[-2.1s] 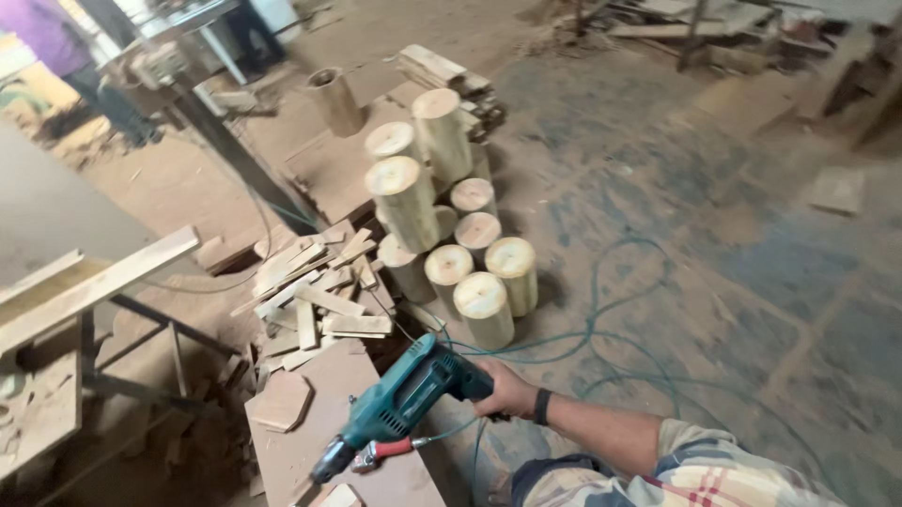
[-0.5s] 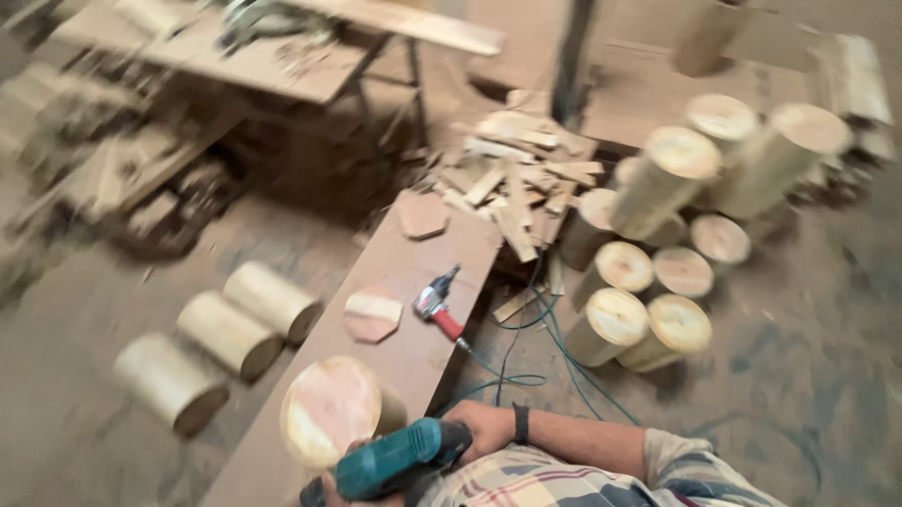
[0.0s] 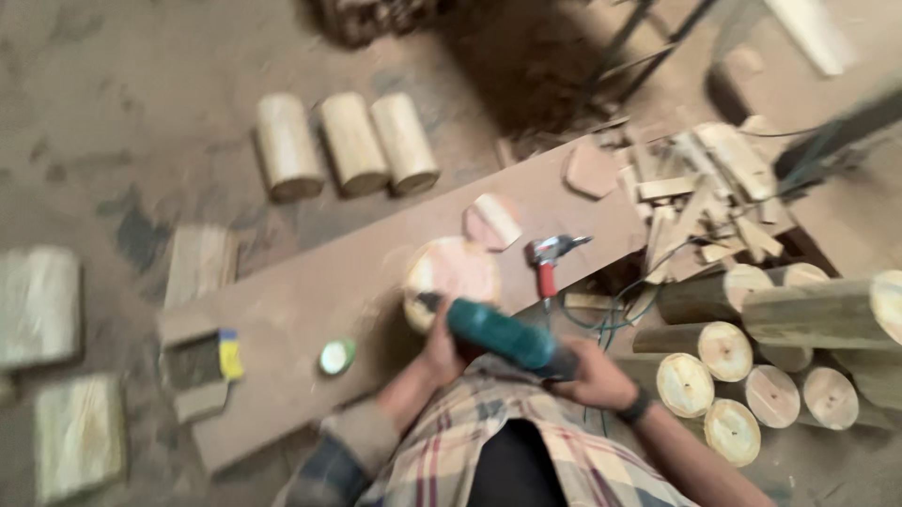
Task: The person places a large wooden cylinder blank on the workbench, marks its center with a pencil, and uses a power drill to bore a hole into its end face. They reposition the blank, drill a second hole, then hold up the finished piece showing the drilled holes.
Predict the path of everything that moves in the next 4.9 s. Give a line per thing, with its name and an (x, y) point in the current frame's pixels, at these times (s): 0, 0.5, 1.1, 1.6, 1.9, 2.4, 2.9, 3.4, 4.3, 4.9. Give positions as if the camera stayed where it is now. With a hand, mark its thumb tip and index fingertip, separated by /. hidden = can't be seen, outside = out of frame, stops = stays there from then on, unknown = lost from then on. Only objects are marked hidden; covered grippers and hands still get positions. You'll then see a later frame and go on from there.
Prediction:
teal electric drill: (502, 338) (542, 327) (577, 324) (577, 306) (565, 293) (563, 289) (551, 284) (513, 270) (507, 286) (513, 288)
left hand: (444, 299)/(492, 308) (478, 291)/(526, 295) (514, 290)/(568, 324) (505, 283)/(567, 306) (508, 279)/(574, 301) (500, 278)/(565, 292) (497, 278)/(559, 292) (510, 291)/(463, 239) (546, 287)/(521, 249) (552, 296)/(533, 253)
right hand: (549, 386)/(541, 356) (595, 383)/(592, 353) (624, 368)/(617, 341) (634, 345)/(632, 323) (605, 326)/(592, 295) (606, 323)/(601, 295) (582, 311)/(580, 285) (596, 282)/(587, 260) (628, 296)/(607, 273) (636, 295)/(618, 272)

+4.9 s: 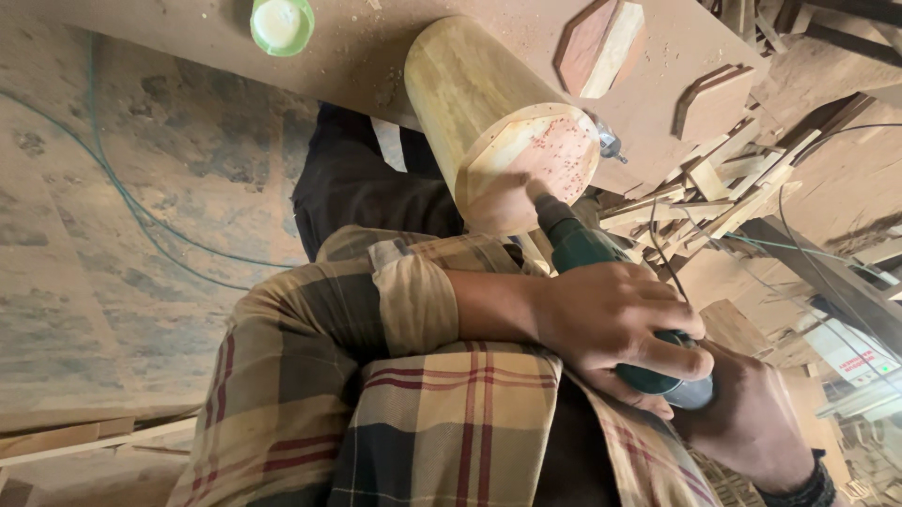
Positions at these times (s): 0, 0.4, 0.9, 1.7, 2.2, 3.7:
teal electric drill: (595, 268) (595, 266) (602, 267) (612, 266) (611, 248) (624, 234)
left hand: (656, 418)/(698, 372) (658, 419)/(702, 371) (666, 415)/(703, 369) (684, 361)/(718, 370) (693, 375)/(710, 322) (503, 141)/(512, 85)
right hand: (667, 401)/(678, 366) (658, 406)/(672, 365) (668, 402)/(686, 353) (691, 410)/(689, 341) (673, 354)/(695, 316) (616, 219)/(635, 211)

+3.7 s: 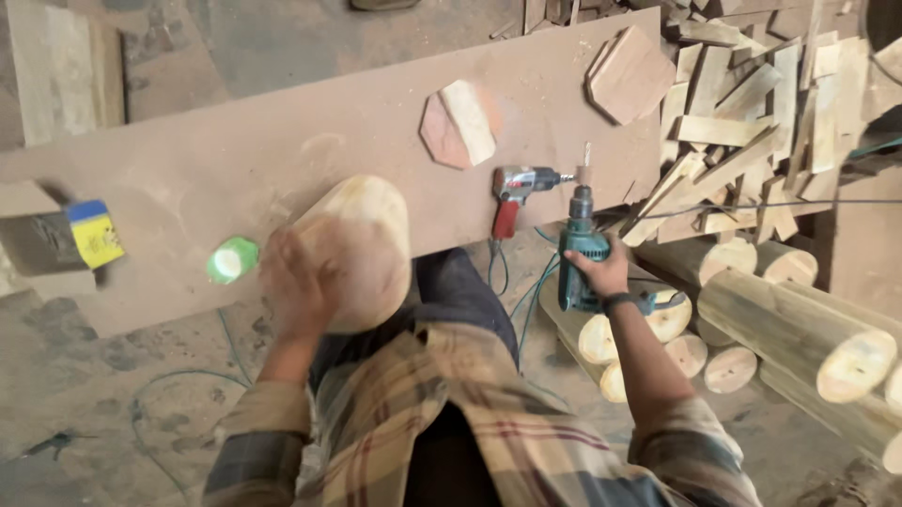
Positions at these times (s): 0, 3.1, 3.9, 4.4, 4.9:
teal electric drill: (581, 253) (574, 133) stops
long metal screw: hidden hidden (222, 276) (213, 273) (238, 264)
right hand: (560, 245)/(593, 223) (312, 247)/(325, 225) (296, 255)/(287, 248) (290, 256)/(286, 252) (320, 259)/(316, 256)

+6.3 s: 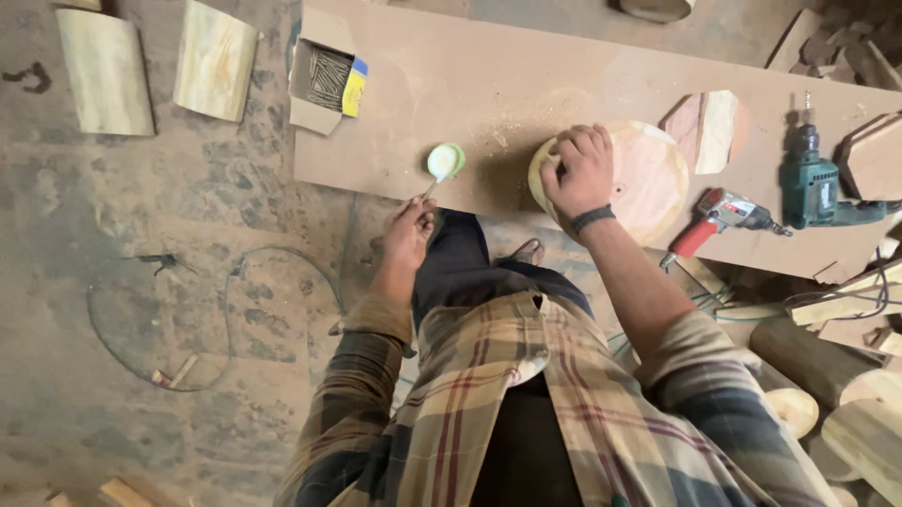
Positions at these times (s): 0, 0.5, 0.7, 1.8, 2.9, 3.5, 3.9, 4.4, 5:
silver and red air impact wrench: (727, 211) (727, 211) (727, 211) (727, 211) (727, 211) (756, 212) (751, 263) (757, 323) (782, 345)
long metal screw: (433, 187) (434, 187) (432, 174) (433, 192) (468, 170) (544, 195) (614, 162) (595, 147) (655, 103)
left hand: (422, 186)/(427, 182) (426, 183)/(429, 179) (430, 162)/(434, 162) (434, 184)/(430, 197) (469, 192)/(473, 191) (545, 215)/(546, 214) (602, 192)/(605, 193) (581, 182)/(587, 179) (659, 134)/(672, 134)
right hand: (536, 146)/(542, 135) (633, 262)/(638, 251) (645, 333)/(649, 324) (597, 346)/(600, 344) (652, 275)/(661, 276) (712, 219)/(733, 225) (696, 278)/(719, 266) (711, 333)/(761, 336) (729, 332)/(736, 312)

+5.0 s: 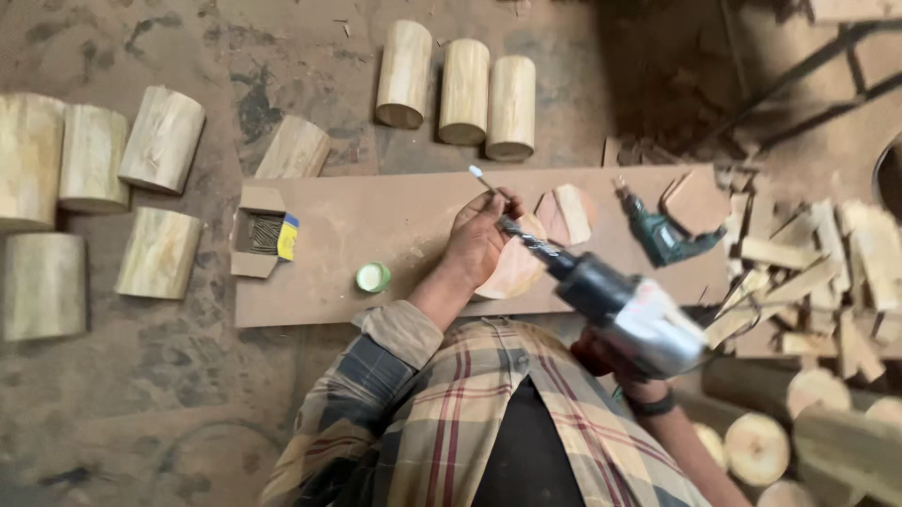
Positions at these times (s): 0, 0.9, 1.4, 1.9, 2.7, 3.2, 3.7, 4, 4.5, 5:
silver and red air impact wrench: (630, 315) (620, 299) (622, 313) (622, 328) (604, 330) (583, 325) (584, 334) (586, 336) (581, 333) (599, 337)
left hand: (495, 201)/(504, 199) (486, 197)/(502, 194) (498, 191)/(521, 197) (506, 199)/(520, 192) (500, 206)/(511, 193) (490, 193)/(510, 201) (483, 205)/(497, 209) stops
right hand: (606, 328)/(606, 314) (588, 322)/(586, 309) (591, 334)/(590, 317) (591, 340)/(591, 319) (593, 332)/(587, 304) (599, 324)/(580, 294) (595, 339)/(579, 310) (604, 330)/(570, 302) (605, 331)/(572, 301) (565, 324)/(556, 289)

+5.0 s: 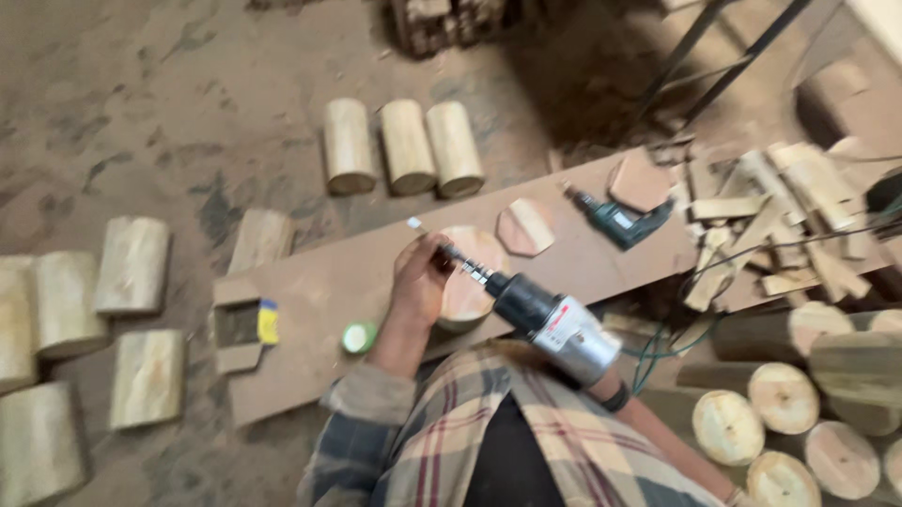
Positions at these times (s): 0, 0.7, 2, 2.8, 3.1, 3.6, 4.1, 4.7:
silver and red air impact wrench: (558, 328) (572, 333) (564, 343) (537, 322) (522, 317) (533, 332) (585, 328) (582, 333)
long metal screw: (421, 231) (425, 237) (431, 244) (432, 214) (432, 205) (439, 215) (455, 217) (448, 229)
left hand: (429, 239)/(438, 242) (435, 243)/(449, 245) (434, 247)/(449, 253) (428, 224)/(447, 224) (430, 211)/(441, 216) (436, 225)/(452, 227) (462, 221)/(475, 229) (456, 234)/(465, 239)
right hand: (530, 327)/(514, 297) (553, 335)/(533, 305) (570, 341)/(542, 315) (542, 339)/(541, 314) (522, 347)/(532, 317) (534, 350)/(532, 329) (569, 337)/(559, 316) (567, 342)/(562, 323)

